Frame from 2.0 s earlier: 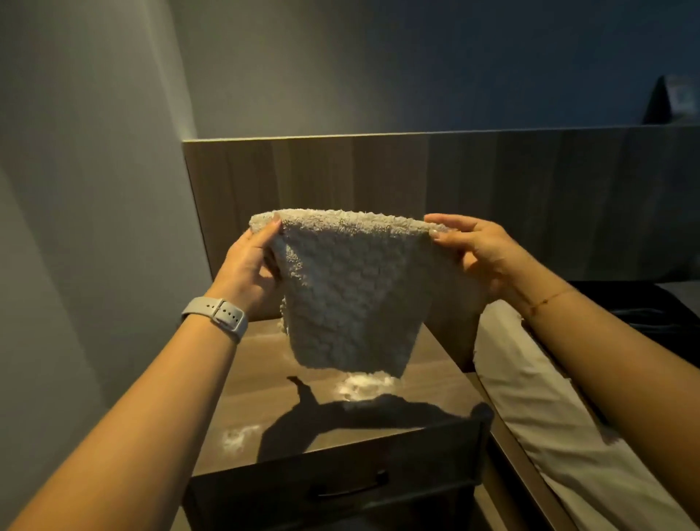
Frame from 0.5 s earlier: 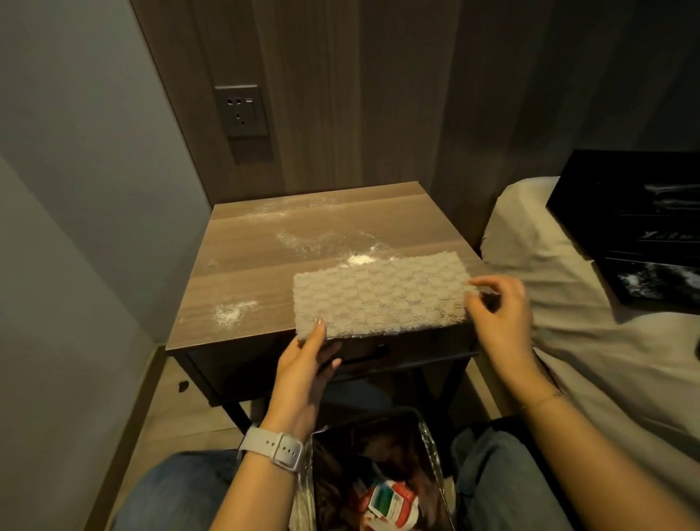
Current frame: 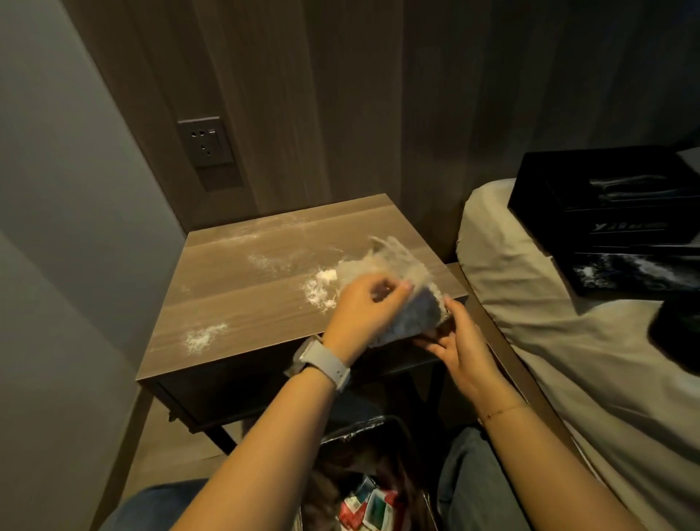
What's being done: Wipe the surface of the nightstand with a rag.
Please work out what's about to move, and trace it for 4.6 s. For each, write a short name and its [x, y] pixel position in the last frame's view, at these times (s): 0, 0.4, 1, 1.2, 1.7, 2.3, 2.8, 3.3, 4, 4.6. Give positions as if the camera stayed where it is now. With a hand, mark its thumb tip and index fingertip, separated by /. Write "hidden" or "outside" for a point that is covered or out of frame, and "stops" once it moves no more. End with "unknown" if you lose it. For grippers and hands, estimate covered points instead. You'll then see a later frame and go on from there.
light grey rag: [396, 290] [393, 298] [405, 252] [390, 252] [385, 236] [336, 236] [308, 244] [347, 215] [360, 199] [333, 207]
left hand: [410, 283]/[408, 296] [352, 282]/[364, 271] [258, 295]/[262, 282] [249, 289]/[262, 277] [247, 286]/[259, 275] [204, 276]/[214, 267] [169, 283]/[176, 301] [170, 280]/[177, 296] [171, 271]/[183, 291] [168, 282]/[173, 299]
right hand: [440, 299]/[428, 296] [410, 299]/[416, 289] [396, 261]/[404, 240] [389, 271]/[388, 256] [389, 238]/[383, 232] [349, 241]/[334, 233] [312, 254]/[311, 254] [344, 221]/[351, 221] [361, 206]/[373, 201] [335, 208]/[344, 201]

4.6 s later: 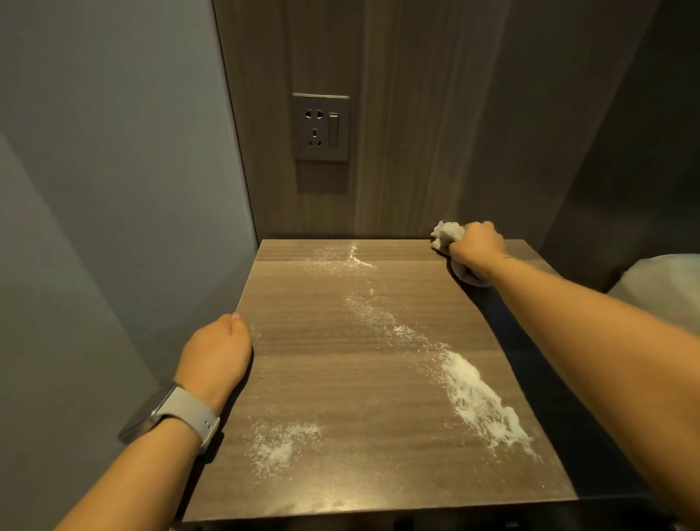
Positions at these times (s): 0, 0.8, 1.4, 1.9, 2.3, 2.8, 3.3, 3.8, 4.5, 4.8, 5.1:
light grey rag: [453, 245] [326, 284] [297, 251] [292, 238] [250, 335] [253, 303] [240, 352] [166, 440] [226, 428] [346, 424] [494, 343]
left hand: [228, 313]/[232, 342] [232, 331]/[250, 344] [229, 354]/[240, 336] [230, 360]/[240, 340] [221, 356]/[238, 347] [219, 355]/[236, 351] [194, 393]/[223, 387] [179, 413]/[197, 400] [207, 403]/[218, 394] [204, 406]/[218, 404] [248, 377]/[225, 355]
right hand: [459, 248]/[469, 240] [330, 283]/[319, 284] [304, 254]/[293, 247] [293, 241]/[287, 238] [249, 335]/[232, 339] [252, 308]/[252, 306] [238, 354]/[233, 347] [164, 447]/[174, 420] [242, 447]/[252, 415] [357, 435]/[356, 395] [484, 358]/[485, 359]

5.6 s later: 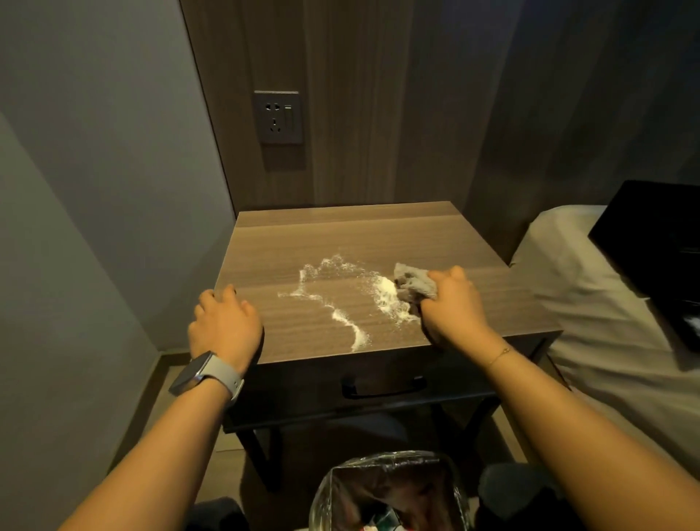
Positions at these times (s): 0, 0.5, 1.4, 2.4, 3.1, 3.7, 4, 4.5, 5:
light grey rag: [416, 287] [450, 280] [384, 257] [398, 217] [336, 238] [418, 255] [391, 271] [450, 290] [448, 465]
trash bin with plastic liner: [390, 497] [390, 497] [390, 497] [390, 497] [390, 497] [390, 497] [390, 497] [390, 497] outside
left hand: [237, 302]/[229, 294] [250, 290]/[254, 280] [250, 291]/[249, 277] [249, 277]/[249, 260] [248, 277]/[249, 261] [236, 300]/[250, 285] [240, 299]/[253, 285] [242, 300]/[251, 280] outside
right hand: [429, 298]/[422, 281] [458, 292]/[457, 275] [395, 260]/[385, 255] [400, 217]/[393, 216] [341, 237]/[334, 240] [430, 259]/[415, 254] [405, 276]/[394, 272] [457, 303]/[445, 284] [454, 474]/[451, 426]

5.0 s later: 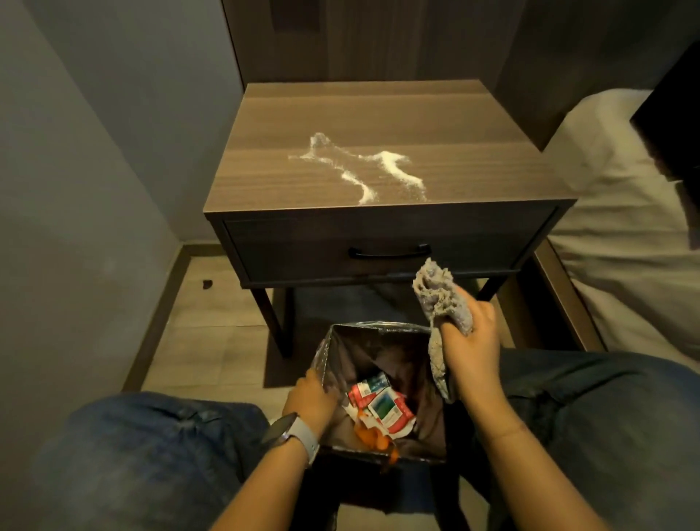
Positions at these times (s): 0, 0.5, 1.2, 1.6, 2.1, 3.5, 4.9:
light grey rag: [441, 312] [446, 331] [466, 244] [471, 150] [438, 123] [322, 108] [289, 172]
trash bin with plastic liner: [383, 394] [382, 359] [373, 344] stops
left hand: [334, 383]/[320, 378] [327, 353]/[327, 359] [303, 270]/[302, 252] [252, 157]/[248, 149] [239, 167]/[235, 164] [236, 160]/[244, 149] [241, 168]/[242, 159]
right hand: [446, 319]/[448, 282] [448, 336]/[450, 305] [468, 252]/[468, 206] [479, 161]/[485, 142] [442, 126]/[431, 127] [327, 109]/[314, 107] [292, 169]/[278, 161]

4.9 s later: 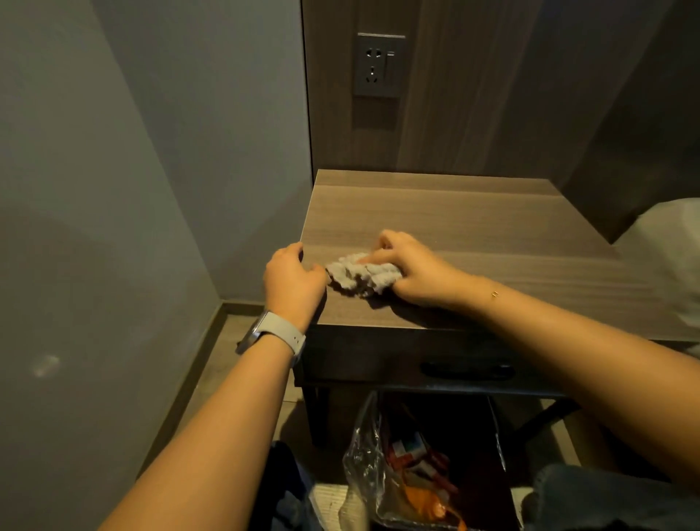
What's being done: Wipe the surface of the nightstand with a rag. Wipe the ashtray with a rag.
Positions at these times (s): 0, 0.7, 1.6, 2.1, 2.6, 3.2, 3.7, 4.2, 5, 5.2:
light grey rag: [366, 277] [446, 217] [328, 208] [349, 317] [611, 271] [590, 255] [461, 318] [343, 252] [364, 267] [364, 267]
left hand: [315, 266]/[315, 255] [297, 267]/[302, 255] [287, 282]/[295, 270] [299, 284]/[297, 267] [409, 286]/[415, 271] [402, 292]/[411, 274] [399, 291]/[411, 275] [313, 281]/[320, 255] [681, 413]/[699, 378] outside
right hand: [371, 276]/[355, 263] [452, 218]/[438, 214] [338, 215]/[329, 206] [378, 320]/[335, 300] [625, 288]/[603, 270] [605, 266]/[592, 258] [492, 331]/[468, 295] [342, 265]/[342, 239] outside outside

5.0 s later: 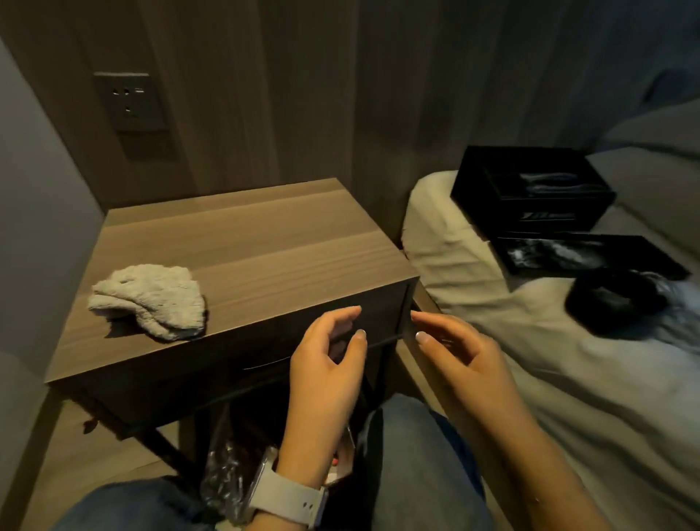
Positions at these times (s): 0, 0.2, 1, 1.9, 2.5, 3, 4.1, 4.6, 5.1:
light grey rag: [151, 300] [151, 300] [151, 300] [151, 300] [151, 300] [151, 300] [234, 247] [169, 288] [186, 288]
dark teal ashtray: [615, 303] [615, 303] [608, 305] [480, 281] [226, 318] [99, 388] [159, 291] [145, 303] [150, 300]
coiled white cable: [678, 312] [678, 312] [662, 298] [588, 237] [278, 247] [286, 258] stops
left hand: [363, 331]/[365, 304] [458, 324]/[465, 300] [616, 293]/[583, 301] [461, 258]/[461, 266] [177, 295]/[204, 295] [19, 369]/[73, 367] [110, 274]/[132, 271] [118, 273]/[136, 275] [115, 272]/[137, 281]
right hand: [418, 338]/[411, 311] [521, 338]/[513, 311] [657, 314]/[667, 301] [574, 258]/[584, 239] [284, 256]/[292, 239] [96, 299]/[105, 257] [204, 244]/[202, 227] [131, 273]/[143, 275] [159, 293]/[143, 302]

